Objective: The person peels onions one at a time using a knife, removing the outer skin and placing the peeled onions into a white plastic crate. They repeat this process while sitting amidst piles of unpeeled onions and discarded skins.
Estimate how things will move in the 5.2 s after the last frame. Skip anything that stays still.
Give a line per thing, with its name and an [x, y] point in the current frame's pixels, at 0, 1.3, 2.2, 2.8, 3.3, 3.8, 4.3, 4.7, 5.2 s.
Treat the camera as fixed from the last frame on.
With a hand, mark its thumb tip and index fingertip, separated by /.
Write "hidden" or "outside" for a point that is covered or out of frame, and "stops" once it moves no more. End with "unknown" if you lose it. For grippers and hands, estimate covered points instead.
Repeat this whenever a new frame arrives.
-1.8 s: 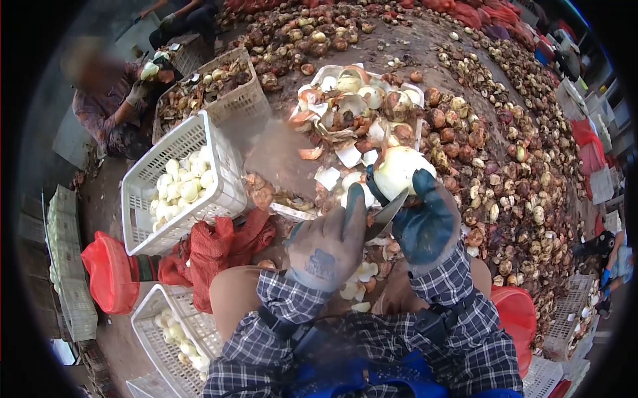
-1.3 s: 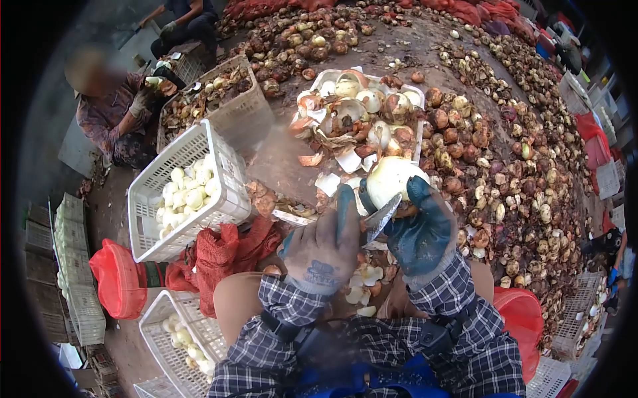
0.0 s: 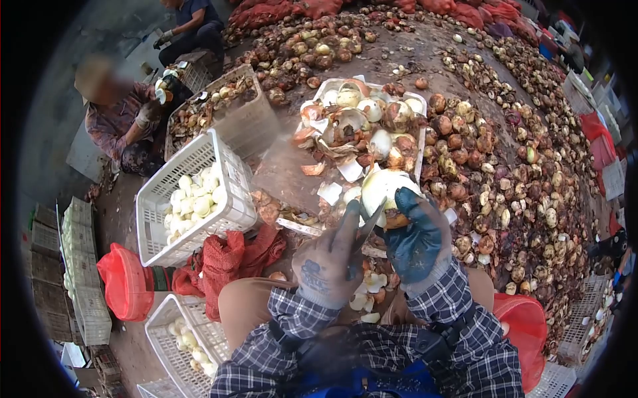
knife with wooden handle: [366, 228] [357, 233] [360, 225] [366, 229] [347, 224] [339, 220] [322, 211] [340, 262] [313, 217]
large white onion: [390, 195] [400, 190] [387, 196] [390, 195] [383, 195] [374, 199] [372, 206] [343, 232] [353, 209]
left hand: [348, 252]/[352, 207] [337, 252]/[335, 210] [335, 245]/[335, 204] [346, 256]/[346, 207] [336, 243]/[331, 201] [336, 240]/[335, 200] [335, 234]/[338, 213] [321, 213]/[346, 211] [331, 226]/[331, 206]
right hand: [401, 212]/[399, 194] [413, 205]/[411, 179] [388, 228]/[398, 200] [398, 215]/[404, 194] [389, 201]/[395, 175] [361, 217]/[384, 170] [382, 208]/[365, 176] [331, 255]/[336, 184] [345, 224]/[351, 190]

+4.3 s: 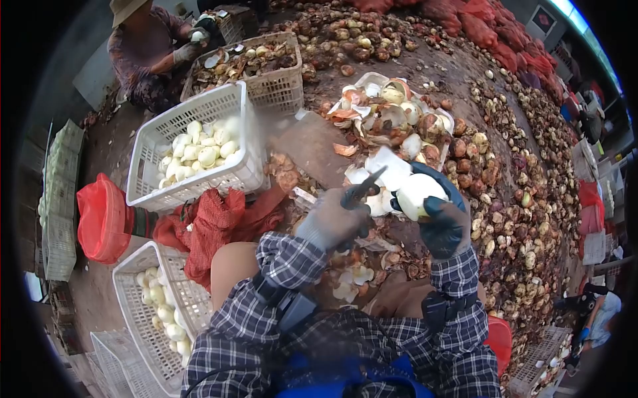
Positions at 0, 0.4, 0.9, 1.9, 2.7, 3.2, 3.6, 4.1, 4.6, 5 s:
knife with wooden handle: [360, 190] [368, 242] [359, 192] [343, 192] [333, 164] [378, 195] [386, 196] [373, 191] [388, 194] [356, 177]
large white onion: [420, 196] [396, 212] [395, 195] [400, 207] [408, 187] [417, 180] [420, 178] [421, 181] [415, 182] [417, 185]
left hand: [370, 215]/[372, 196] [366, 191]/[383, 196] [378, 205]/[376, 187] [365, 196]/[365, 180] [344, 166]/[339, 157] [377, 204]/[384, 174] [372, 215]/[374, 174] [377, 212]/[381, 172] [367, 219]/[378, 168] [362, 197]/[364, 170]
right hand: [432, 200]/[417, 169] [381, 230]/[400, 167] [386, 206]/[396, 178] [388, 220]/[395, 167] [418, 193]/[407, 164] [422, 188]/[418, 160] [428, 187]/[425, 160] [420, 191]/[426, 158] [409, 194]/[420, 161] [426, 191]/[420, 160]

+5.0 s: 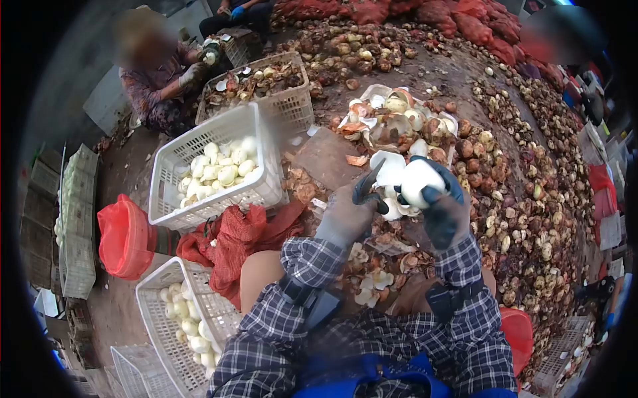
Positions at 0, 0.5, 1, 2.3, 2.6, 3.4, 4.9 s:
knife with wooden handle: [368, 183] [393, 209] hidden hidden hidden [373, 190] [384, 190]
large white onion: [422, 184] [433, 176] [451, 178] hidden hidden hidden hidden
left hand: [375, 200]/[374, 176] [404, 221]/[400, 207] [407, 216]/[401, 210] [406, 170]/[398, 150] [404, 156]/[397, 149] [386, 165]/[384, 167] [390, 173]/[389, 173]
right hand: [429, 188]/[423, 162] [465, 165]/[420, 159] [477, 174]/[451, 156] [412, 188]/[416, 167] [409, 164]/[409, 159] [474, 208]/[484, 209] [462, 197]/[470, 187]

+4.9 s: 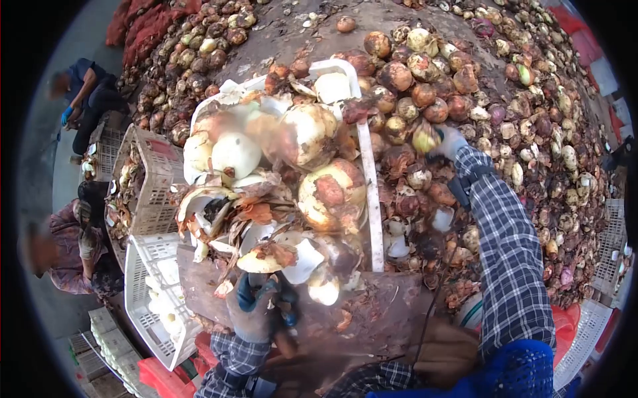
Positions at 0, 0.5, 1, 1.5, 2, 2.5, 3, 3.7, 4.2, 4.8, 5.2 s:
knife with wooden handle: [276, 328] [278, 328] [282, 327] [280, 330] [281, 339] [281, 347] [282, 354] [285, 344] [298, 353] [300, 342] [318, 357]
large reddish-brown onion: [395, 77] [395, 77] [395, 77] [395, 77] [390, 74] [448, 140] [341, 308] [340, 328] [330, 334] [338, 328] [341, 321]
small reddish onion: [460, 107] [450, 111] [441, 115] [433, 217] [433, 217] [433, 217] hidden hidden hidden hidden hidden
left hand: [273, 285]/[274, 278] [265, 290]/[262, 282] [269, 290]/[266, 275] [266, 292]/[265, 285] [279, 295]/[273, 276] [280, 274]/[279, 262] [262, 316]/[270, 303] [291, 351]/[300, 328] [301, 364]/[293, 342] [301, 349]/[295, 335] [318, 367]/[306, 346]
right hand: [430, 154]/[435, 126] [425, 115]/[440, 97] [432, 119]/[443, 109] [393, 129]/[404, 97] [403, 101]/[391, 73] [450, 137]/[443, 116] [332, 334]/[345, 271] [350, 346]/[336, 297] [339, 350]/[314, 304] [341, 350]/[327, 304] [341, 346]/[334, 296]

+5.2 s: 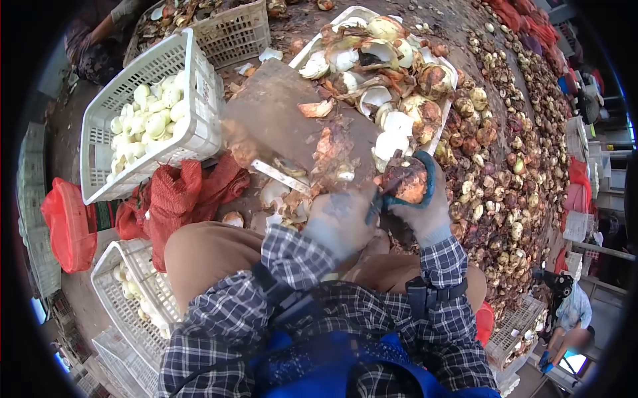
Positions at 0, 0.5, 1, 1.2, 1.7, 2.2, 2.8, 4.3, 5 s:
knife with wooden handle: [377, 202] [371, 195] [372, 187] [387, 190] [359, 198] [375, 189] [372, 169] [385, 183] [386, 178]
left hand: [374, 211]/[364, 192] [373, 215]/[369, 190] [377, 194]/[364, 177] [377, 207]/[364, 187] [375, 178]/[377, 187] [367, 209]/[366, 182] [365, 200]/[361, 167] [373, 215]/[366, 188] [371, 212]/[366, 189]

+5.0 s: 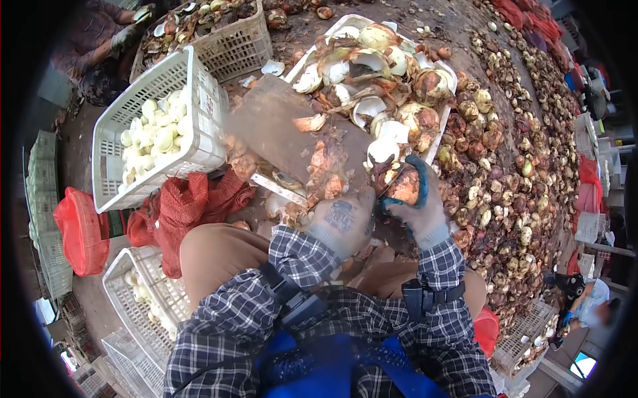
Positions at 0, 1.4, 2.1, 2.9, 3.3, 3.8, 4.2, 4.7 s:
knife with wooden handle: [379, 189] hidden hidden [382, 215] [373, 209] [365, 200] [368, 189] [377, 159]
large reddish-brown onion: [401, 184] [385, 203] [398, 197] [393, 198] [389, 202] [398, 192] [403, 191] [429, 205]
left hand: [365, 223]/[360, 200] [346, 217]/[341, 202] [358, 223]/[348, 211] [366, 247]/[357, 216] [359, 232]/[355, 206] [353, 238]/[348, 212] [351, 245]/[343, 207] [385, 203]/[376, 172]
right hand: [386, 208]/[411, 161] [387, 213]/[414, 194] [419, 180]/[414, 171] [412, 183]/[414, 178] [403, 187]/[411, 179] [421, 173]/[420, 170] [383, 207]/[433, 172] [477, 232]/[433, 174]

